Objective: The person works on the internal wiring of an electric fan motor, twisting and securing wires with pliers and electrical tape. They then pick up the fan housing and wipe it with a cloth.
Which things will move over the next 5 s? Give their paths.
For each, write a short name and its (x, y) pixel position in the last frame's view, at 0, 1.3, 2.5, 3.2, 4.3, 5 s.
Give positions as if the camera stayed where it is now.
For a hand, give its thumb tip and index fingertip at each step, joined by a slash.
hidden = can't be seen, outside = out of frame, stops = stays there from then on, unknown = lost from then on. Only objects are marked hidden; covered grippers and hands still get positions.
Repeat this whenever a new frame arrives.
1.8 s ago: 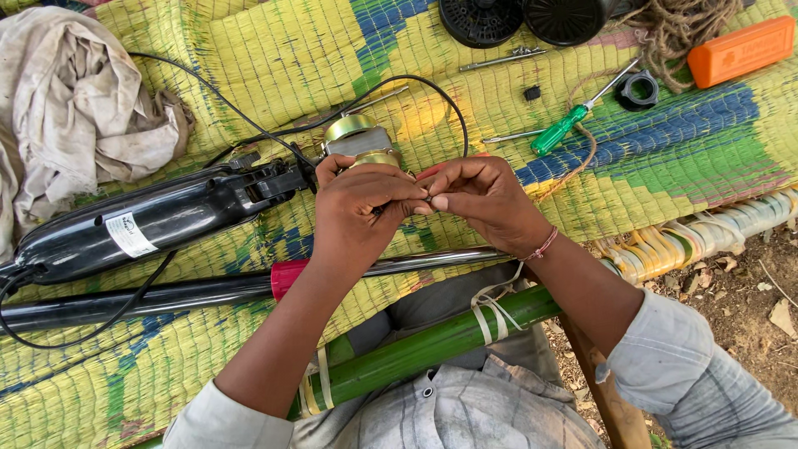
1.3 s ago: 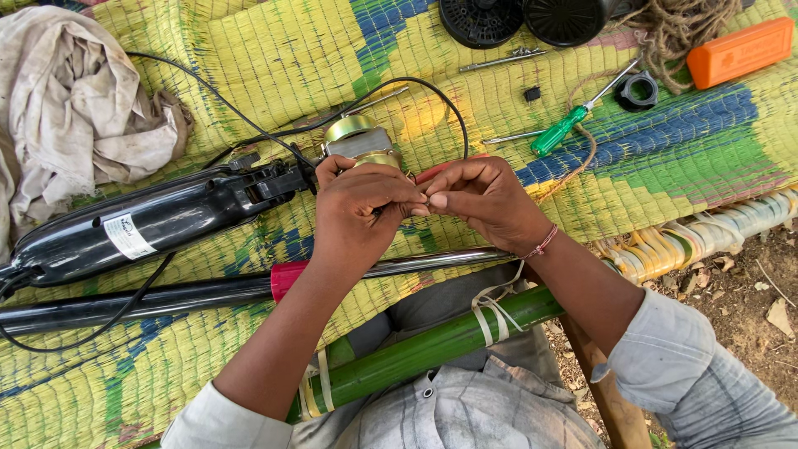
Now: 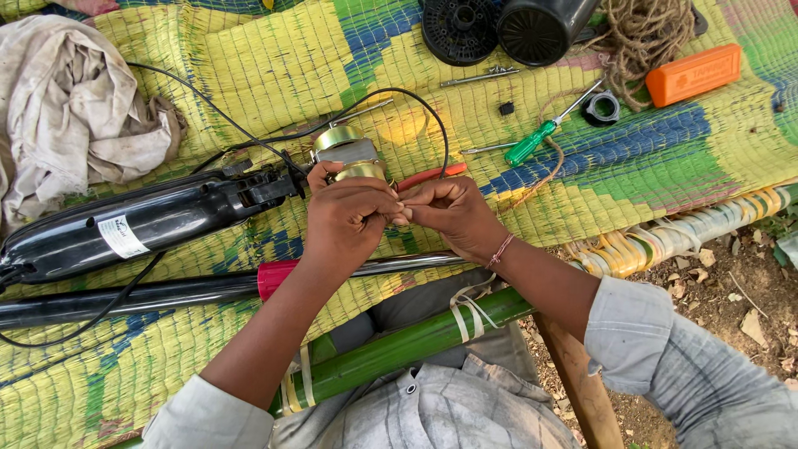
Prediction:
black plastic motor housing: (544, 25) (544, 25) outside outside (474, 145) (548, 126)
left hand: (387, 208)/(394, 217) (371, 197)/(371, 187) (359, 211)/(352, 157) (396, 222)/(389, 216) (398, 182)/(392, 182) (415, 193)/(384, 127)
right hand: (410, 212)/(406, 206) (485, 150)/(479, 151) outside/(626, 1) outside (485, 167)/(523, 74) (520, 150)/(575, 62)

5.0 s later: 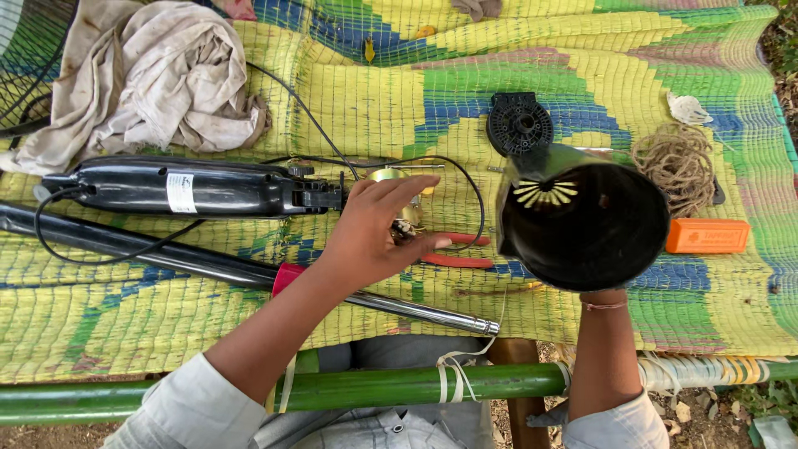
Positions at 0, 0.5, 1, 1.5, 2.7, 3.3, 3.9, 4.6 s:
black plastic motor housing: (581, 218) (504, 263) (464, 201) (405, 137) (268, 32) (300, 103) (316, 138) (374, 162)
large off-white cloth: (152, 85) (152, 85) (152, 85) (152, 85) (576, 60) (443, 225) (410, 259) (432, 291)
left hand: (444, 243)/(436, 179) (439, 264)/(459, 188) (396, 223)/(428, 154) (384, 187)/(354, 115) (269, 121)/(197, 51) (300, 178)/(270, 111) (262, 169)/(296, 124) (283, 137)/(328, 99)
right hand: (546, 236)/(611, 181) (507, 215)/(505, 200) (619, 176)/(630, 156) (668, 155)/(695, 146) (648, 87)/(632, 35) (357, 217)/(354, 175) (316, 272)/(299, 214) (376, 278)/(336, 226)

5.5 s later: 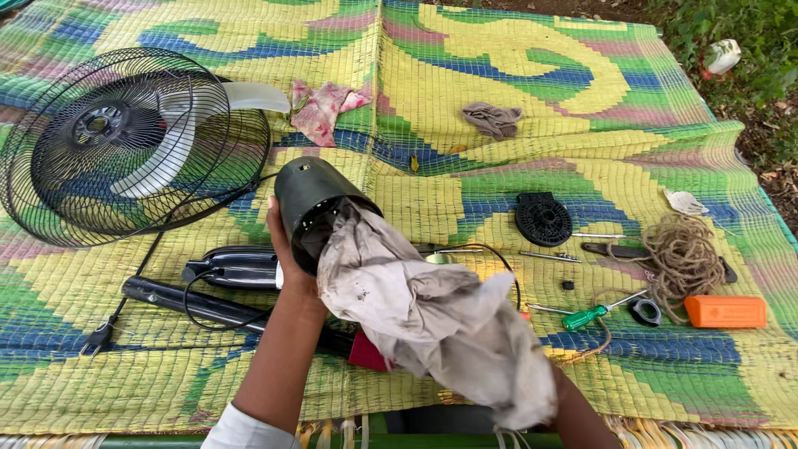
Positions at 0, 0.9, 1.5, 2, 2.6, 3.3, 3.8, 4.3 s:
black plastic motor housing: (322, 210) (371, 237) (380, 230) (350, 251) (362, 229) (310, 207) (286, 205) (321, 205)
large off-white cloth: (430, 312) (361, 344) (386, 322) (356, 388) (355, 341) (465, 263) (584, 252) (621, 253)
left hand: (268, 203)/(325, 185) (317, 222)/(338, 196) (313, 214)/(338, 180) (299, 236)/(345, 190) (322, 209)/(356, 199) (251, 191)/(311, 175) (231, 184)/(294, 160) (252, 181)/(303, 164)
right hand: (380, 377)/(368, 327) (363, 323)/(344, 285) (352, 324)/(350, 268) (322, 366)/(306, 274) (377, 352)/(341, 235) (571, 236)/(569, 207) (567, 214)/(576, 235) (682, 247)/(729, 265)

